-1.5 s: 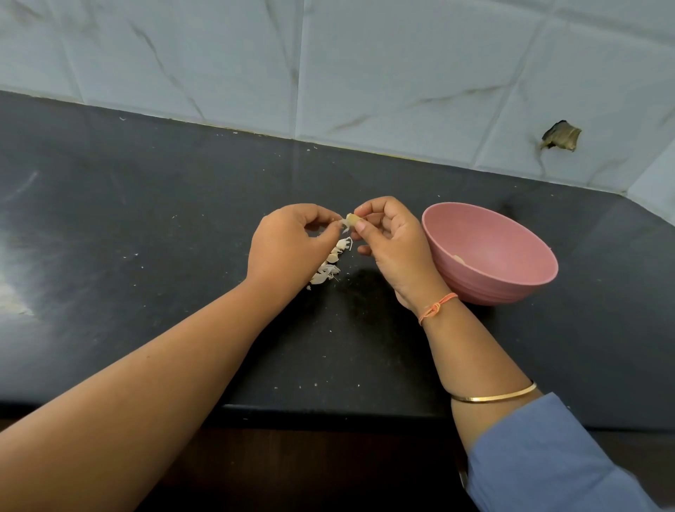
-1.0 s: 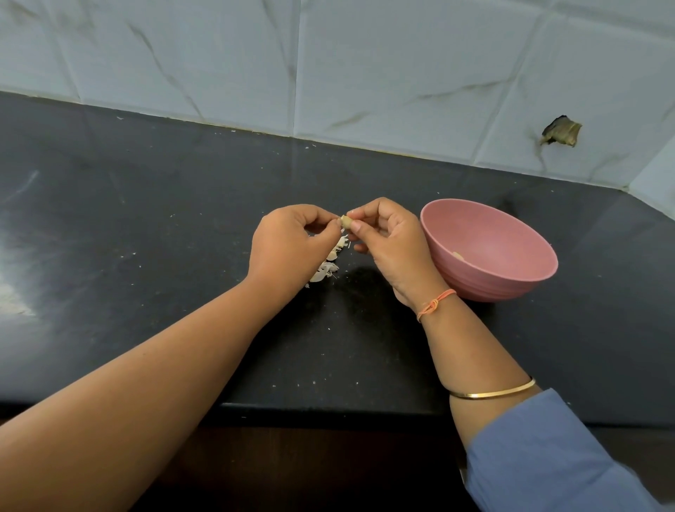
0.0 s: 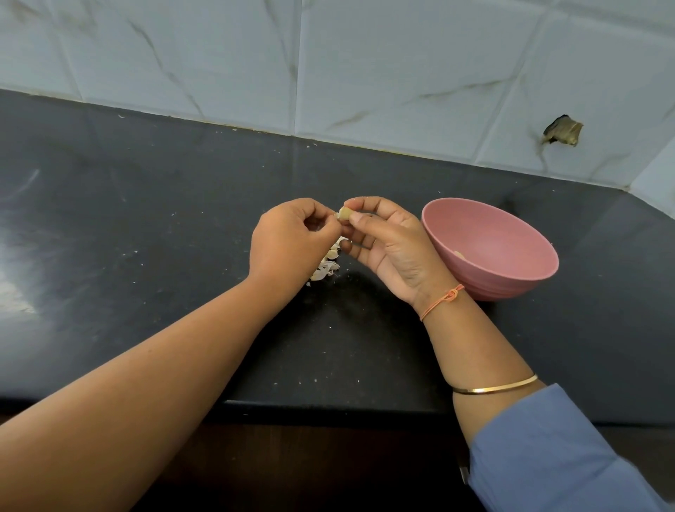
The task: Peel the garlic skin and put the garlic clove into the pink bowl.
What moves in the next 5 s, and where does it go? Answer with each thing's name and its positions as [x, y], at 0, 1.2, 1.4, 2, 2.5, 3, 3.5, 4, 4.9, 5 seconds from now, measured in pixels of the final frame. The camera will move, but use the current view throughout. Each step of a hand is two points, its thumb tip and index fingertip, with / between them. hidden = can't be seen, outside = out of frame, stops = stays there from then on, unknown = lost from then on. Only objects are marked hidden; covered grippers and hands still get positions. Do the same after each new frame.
garlic clove: [345, 213] [348, 214] [348, 216] [347, 220] [345, 212] [354, 201] [344, 215] [345, 215] [345, 210] [346, 210]
left hand: [336, 212]/[341, 220] [337, 212]/[347, 215] [339, 208]/[346, 216] [335, 213]/[343, 222] [329, 210]/[335, 221] [319, 218]/[322, 227] [327, 217]/[330, 213] [339, 210]/[346, 216] [327, 213]/[334, 220] [326, 215]/[333, 221]
right hand: [344, 215]/[345, 205] [351, 213]/[345, 206] [353, 217]/[347, 204] [347, 223]/[344, 205] [350, 212]/[341, 204] [363, 200]/[351, 192] [348, 216]/[347, 207] [347, 223]/[345, 209] [345, 217]/[346, 210] [346, 214]/[346, 210]

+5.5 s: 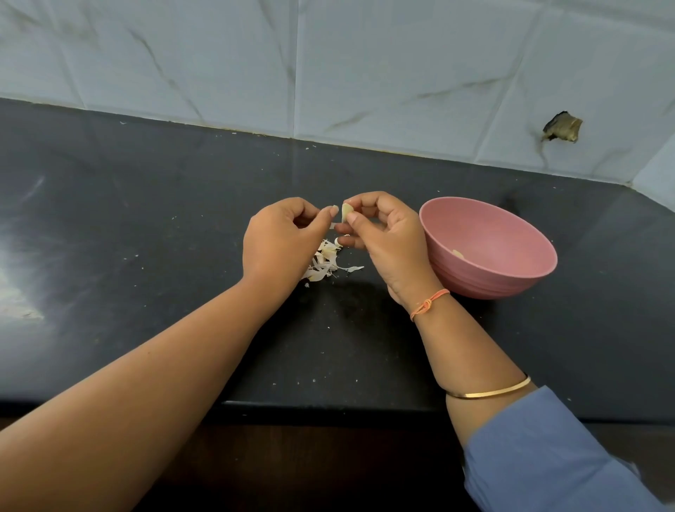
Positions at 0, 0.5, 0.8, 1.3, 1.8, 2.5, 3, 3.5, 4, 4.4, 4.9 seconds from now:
left hand: [332, 204]/[328, 223] [335, 210]/[346, 217] [335, 210]/[346, 216] [333, 212]/[341, 221] [329, 207]/[337, 218] [340, 208]/[348, 211] [334, 209]/[342, 217] [330, 204]/[331, 213] [337, 209]/[341, 204] [334, 208]/[337, 212] [341, 207]/[348, 198]
right hand: [347, 213]/[345, 209] [351, 214]/[343, 201] [351, 215]/[344, 198] [344, 218]/[340, 200] [351, 213]/[344, 195] [349, 216]/[344, 197] [348, 214]/[342, 198] [352, 213]/[343, 201] [344, 217]/[344, 207] [343, 216]/[339, 209] [346, 213]/[346, 204]

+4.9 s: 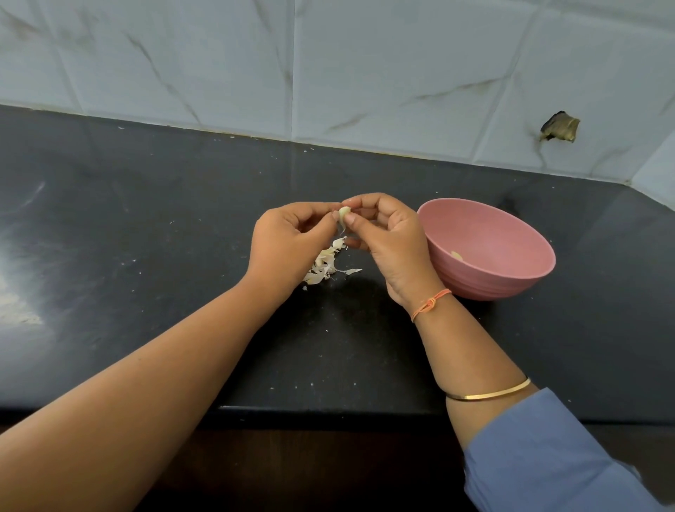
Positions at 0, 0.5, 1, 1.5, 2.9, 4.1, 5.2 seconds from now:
left hand: [338, 210]/[344, 201] [335, 215]/[342, 212] [331, 218]/[338, 215] [313, 205]/[321, 216] [335, 216]/[342, 215] [314, 207]/[321, 213] [332, 220]/[341, 219]
right hand: [343, 215]/[343, 206] [341, 218]/[339, 201] [338, 219]/[336, 203] [347, 214]/[350, 199] [341, 222]/[336, 198] [349, 216]/[346, 193] [355, 213]/[345, 208]

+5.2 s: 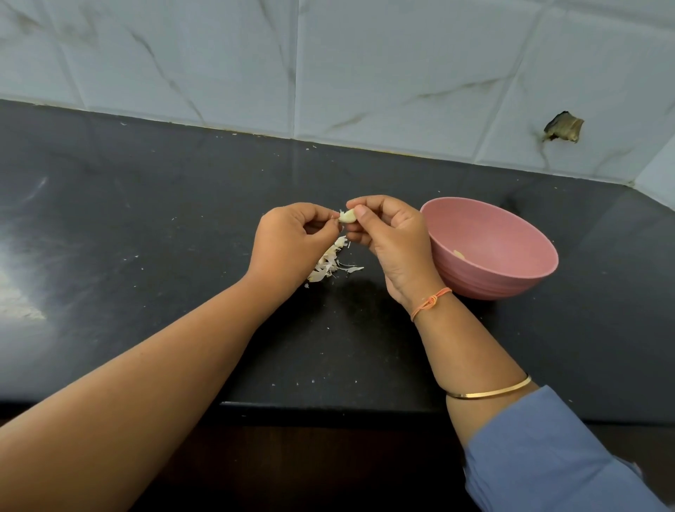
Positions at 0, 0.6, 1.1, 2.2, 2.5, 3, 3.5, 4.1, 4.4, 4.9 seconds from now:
garlic clove: [348, 216] [344, 221] [349, 225] [340, 214] [339, 214] [338, 217] [338, 218] [336, 217] [334, 217] [343, 209]
left hand: [334, 217]/[343, 217] [331, 214]/[341, 214] [318, 205]/[327, 203] [333, 207]/[340, 210] [329, 208]/[336, 211] [332, 209]/[339, 217] [333, 212]/[340, 220] [329, 214]/[338, 218] [327, 216]/[332, 224] [324, 207]/[330, 215]
right hand: [357, 211]/[348, 206] [352, 215]/[342, 212] [345, 225]/[335, 213] [340, 223]/[339, 215] [339, 224]/[339, 216] [336, 228]/[336, 217] [338, 226]/[337, 216] [336, 227]/[333, 216] [332, 226]/[333, 218] [345, 213]/[344, 205]

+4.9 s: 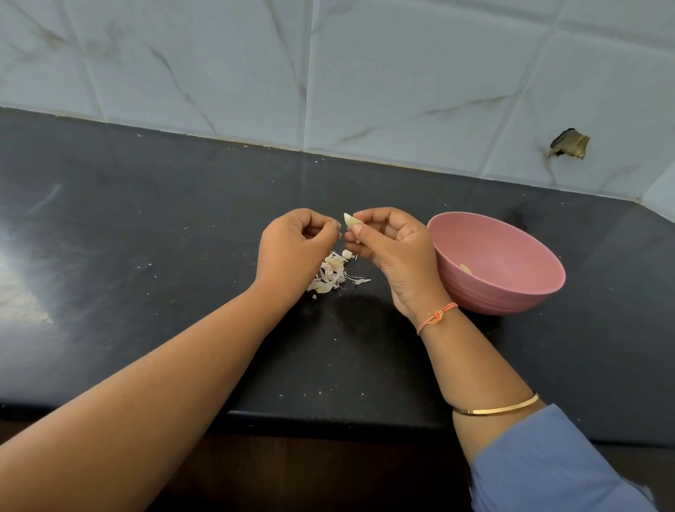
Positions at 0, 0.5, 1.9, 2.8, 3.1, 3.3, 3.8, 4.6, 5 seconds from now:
left hand: [333, 220]/[339, 228] [346, 221]/[353, 219] [344, 220]/[352, 225] [337, 219]/[345, 221] [345, 221]/[352, 220] [344, 223]/[354, 221] [338, 225]/[352, 226] stops

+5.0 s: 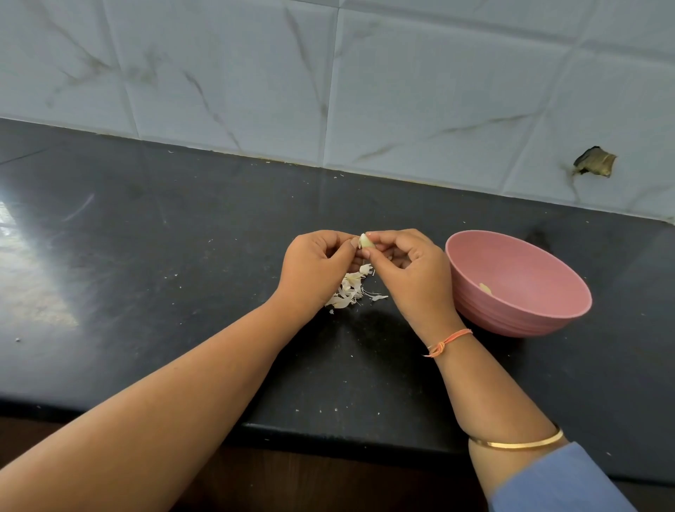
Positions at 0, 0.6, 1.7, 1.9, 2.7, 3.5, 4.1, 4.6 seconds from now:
garlic clove: [366, 242] [376, 239] [365, 244] [369, 241] [369, 240] [362, 247] [362, 248] [386, 249]
left hand: [354, 238]/[369, 243] [347, 234]/[359, 245] [355, 235]/[362, 241] [350, 232]/[358, 240] [340, 221]/[346, 249] [358, 230]/[370, 237] [365, 236]/[363, 242] [340, 219]/[337, 242]
right hand: [364, 244]/[364, 232] [378, 238]/[371, 234] [364, 248]/[363, 233] [369, 247]/[371, 229] [379, 240]/[367, 238] [366, 246]/[359, 250] [360, 249]/[360, 247] [370, 245]/[363, 247]

